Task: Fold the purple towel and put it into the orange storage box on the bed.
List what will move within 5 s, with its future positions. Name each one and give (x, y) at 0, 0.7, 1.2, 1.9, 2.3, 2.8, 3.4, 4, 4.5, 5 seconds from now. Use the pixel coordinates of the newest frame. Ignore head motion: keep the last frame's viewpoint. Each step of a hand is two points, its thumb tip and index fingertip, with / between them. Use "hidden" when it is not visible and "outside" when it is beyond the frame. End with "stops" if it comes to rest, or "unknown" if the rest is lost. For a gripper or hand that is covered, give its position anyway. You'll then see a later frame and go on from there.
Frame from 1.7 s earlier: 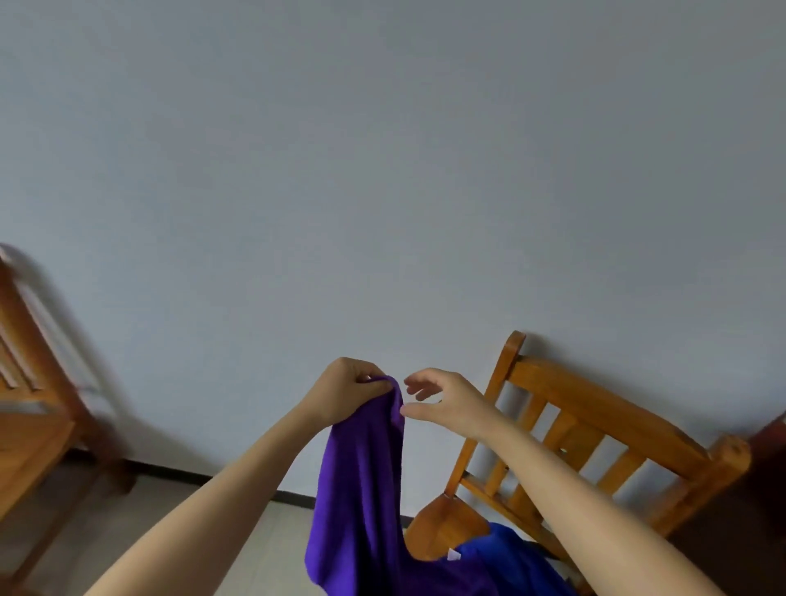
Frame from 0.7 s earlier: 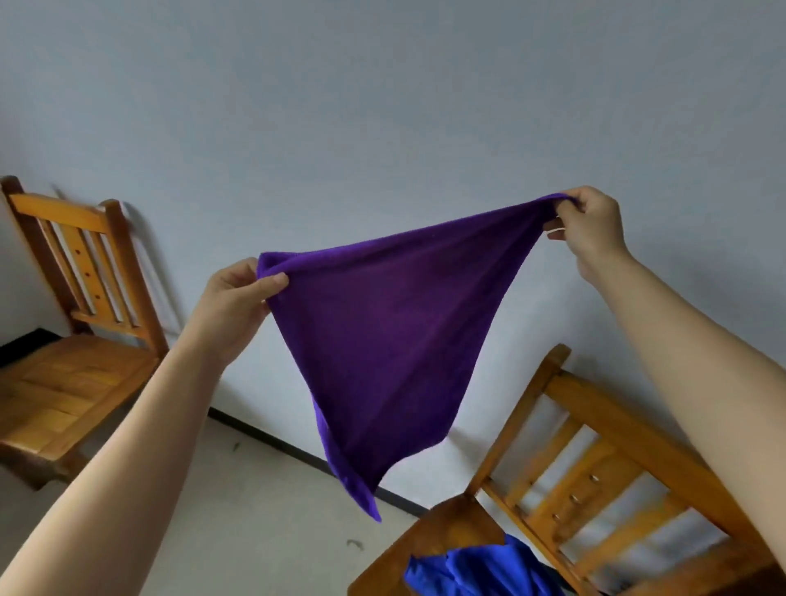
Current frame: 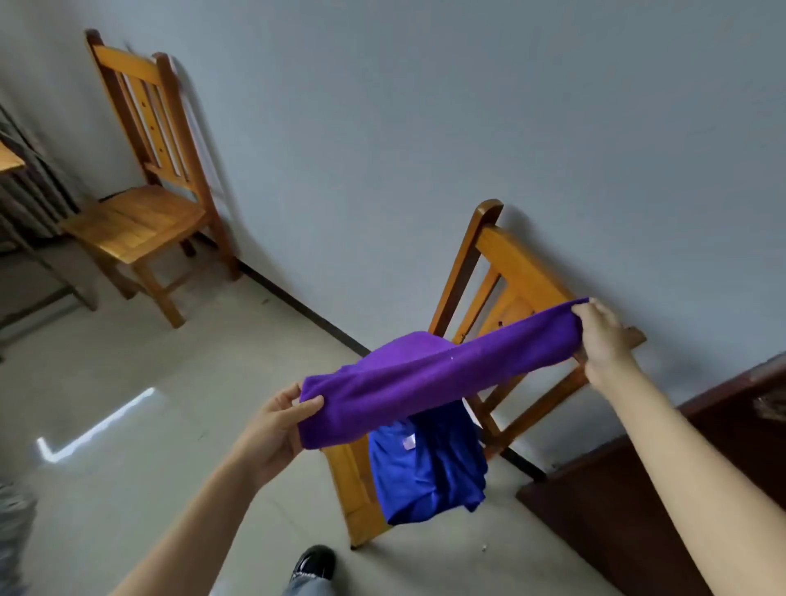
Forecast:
purple towel: (424, 375) (409, 453) (378, 400) (372, 398) (379, 402) (382, 396) (339, 275) (364, 384) (374, 435) (369, 412)
left hand: (332, 412)/(338, 389) (336, 483)/(332, 489) (306, 390)/(307, 391) (296, 368)/(299, 367) (328, 366)/(329, 364) (332, 358)/(333, 357) (261, 274)/(261, 271) (296, 435)/(296, 424) (300, 500)/(302, 490) (296, 435)/(300, 427)
right hand: (570, 303)/(568, 312) (527, 433)/(523, 434) (462, 369)/(464, 372) (413, 366)/(414, 361) (410, 356)/(413, 351) (417, 350)/(424, 351) (422, 259)/(422, 253) (451, 386)/(442, 379) (461, 461)/(458, 463) (448, 406)/(445, 406)

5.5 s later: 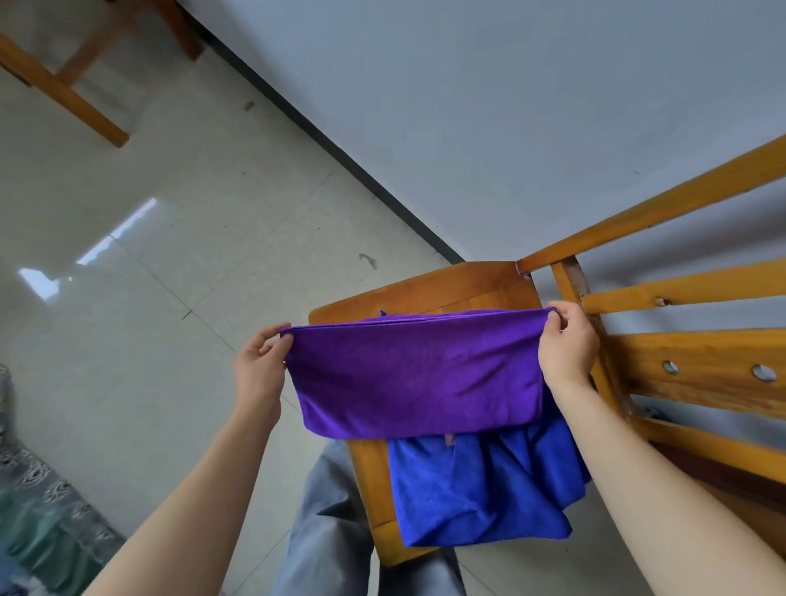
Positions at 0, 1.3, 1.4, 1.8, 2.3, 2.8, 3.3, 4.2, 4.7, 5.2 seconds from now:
purple towel: (418, 375) (414, 363) (414, 363) (491, 357) (459, 362) (428, 354) (422, 348) (414, 350) (416, 345) (458, 370)
left hand: (289, 338)/(292, 329) (416, 447)/(426, 403) (415, 445)/(425, 400) (436, 456)/(449, 407) (402, 414)/(384, 393) (369, 403)/(378, 398) (367, 400)/(379, 400) (394, 432)/(402, 395) (376, 415)/(392, 375) (389, 388)/(411, 362)
right hand: (559, 311)/(552, 302) (513, 389)/(515, 401) (512, 393)/(527, 403) (598, 390)/(611, 399) (534, 384)/(546, 395) (413, 383)/(420, 384) (390, 370)/(399, 373) (466, 464)/(447, 411) (457, 428)/(440, 398) (496, 436)/(484, 381)

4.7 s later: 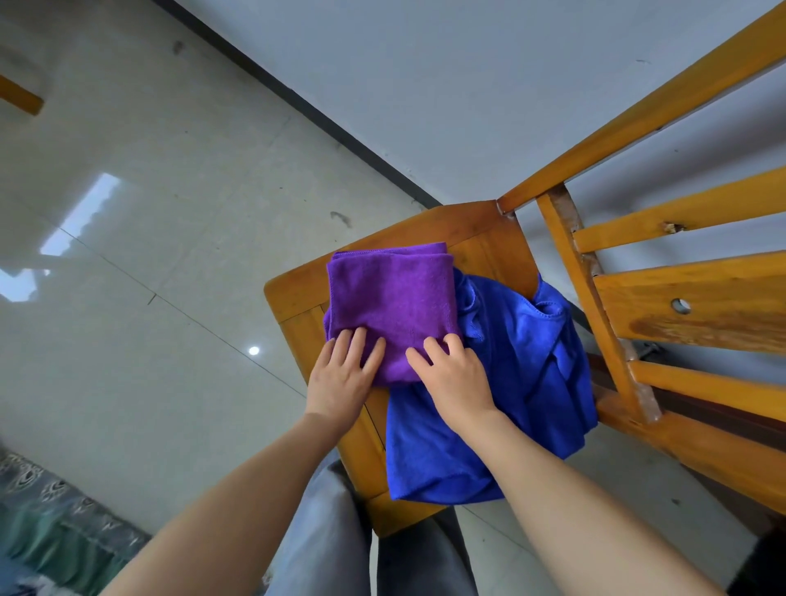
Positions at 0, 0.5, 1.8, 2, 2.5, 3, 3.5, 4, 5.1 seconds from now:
purple towel: (391, 310) (429, 340) hidden hidden hidden hidden hidden hidden hidden
left hand: (356, 389)/(369, 344) (352, 368)/(372, 336) unknown
right hand: (445, 394)/(423, 364) (482, 409)/(460, 352) unknown

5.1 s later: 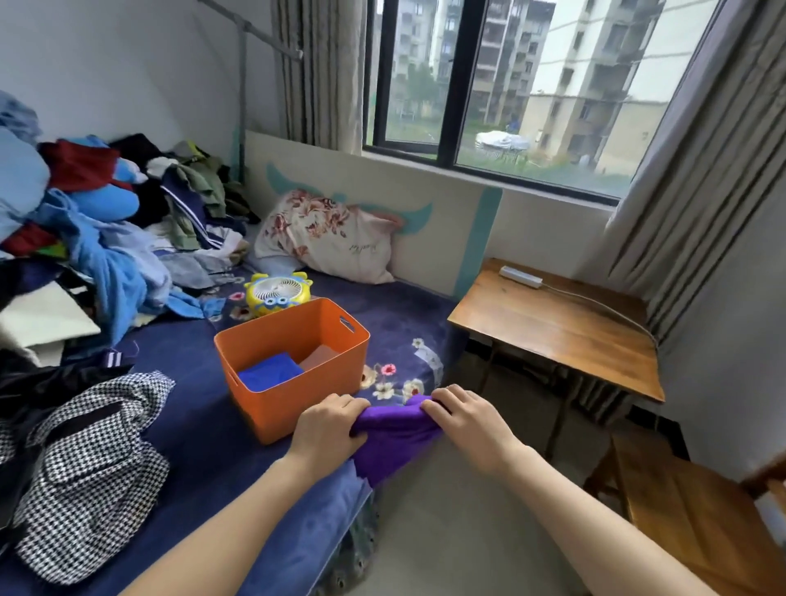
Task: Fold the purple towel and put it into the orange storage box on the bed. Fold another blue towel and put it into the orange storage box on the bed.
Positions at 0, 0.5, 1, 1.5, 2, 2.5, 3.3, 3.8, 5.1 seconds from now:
purple towel: (393, 436) (351, 344) (338, 305) (335, 311) (316, 317) (331, 363) (330, 358) (322, 353) hidden
left hand: (360, 441)/(364, 419) (325, 355)/(328, 330) (318, 321)/(317, 301) (319, 314)/(314, 315) (320, 348)/(315, 332) (324, 383)/(322, 383) (319, 372)/(321, 373) (329, 377)/(324, 382) (389, 431)/(369, 449)
right hand: (444, 419)/(427, 403) (393, 335)/(375, 319) (362, 285)/(350, 284) (351, 292)/(343, 298) (351, 323)/(340, 317) (352, 364)/(349, 367) (325, 338)/(319, 344) (340, 357)/(333, 361) (319, 384)/(295, 402)

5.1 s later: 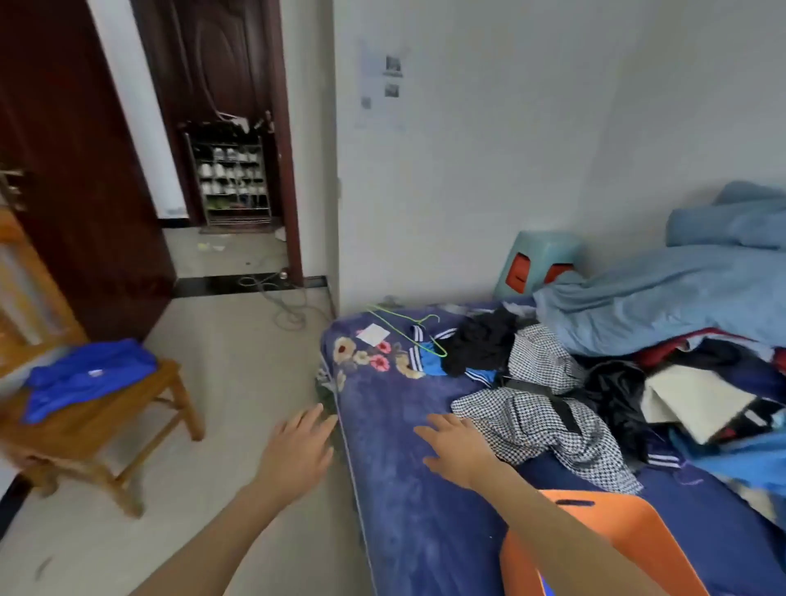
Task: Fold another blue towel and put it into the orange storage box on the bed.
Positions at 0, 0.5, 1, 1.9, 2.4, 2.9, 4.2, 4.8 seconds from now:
blue towel with a label: (88, 375) (88, 375) (88, 375) (88, 375) (88, 375) (88, 375) (88, 375) (60, 345)
left hand: (326, 464)/(330, 440) outside outside (58, 341)/(45, 335) (90, 318)/(76, 319) (98, 326)/(79, 332) (100, 363)/(83, 371) (83, 340)/(63, 357)
right hand: (425, 449)/(415, 416) (230, 565)/(222, 514) (174, 424)/(168, 409) (157, 284)/(148, 279) (183, 267)/(176, 264) (149, 276)/(140, 278) (105, 351)/(94, 355) (68, 321)/(71, 324)

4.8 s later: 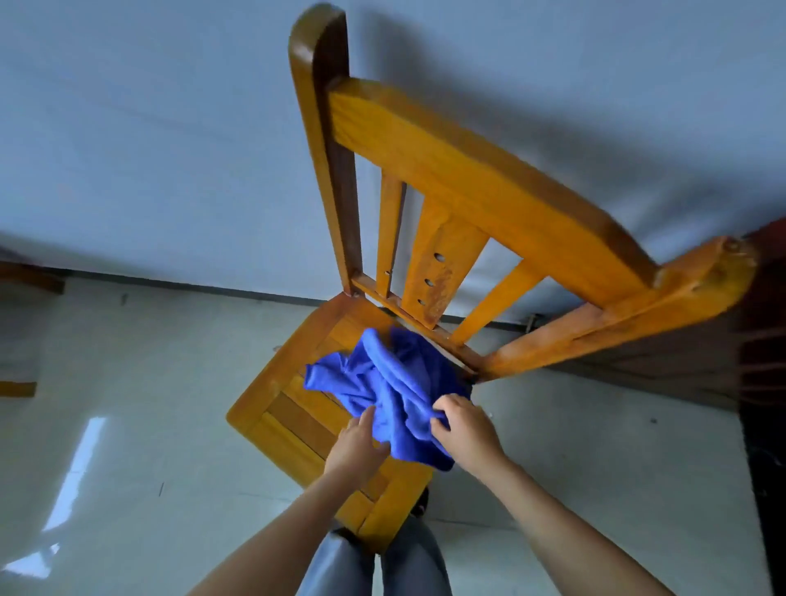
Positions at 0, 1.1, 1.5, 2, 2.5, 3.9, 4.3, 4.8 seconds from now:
blue towel with a label: (399, 393) (192, 247) (168, 350) (175, 500) (119, 464) (12, 504) (46, 434) outside
left hand: (389, 438)/(371, 402) (163, 311)/(143, 333) outside (56, 390)/(3, 415) outside outside outside outside
right hand: (435, 411)/(438, 411) outside (152, 95)/(169, 56) (126, 507)/(189, 422) (76, 384)/(105, 370) outside outside outside

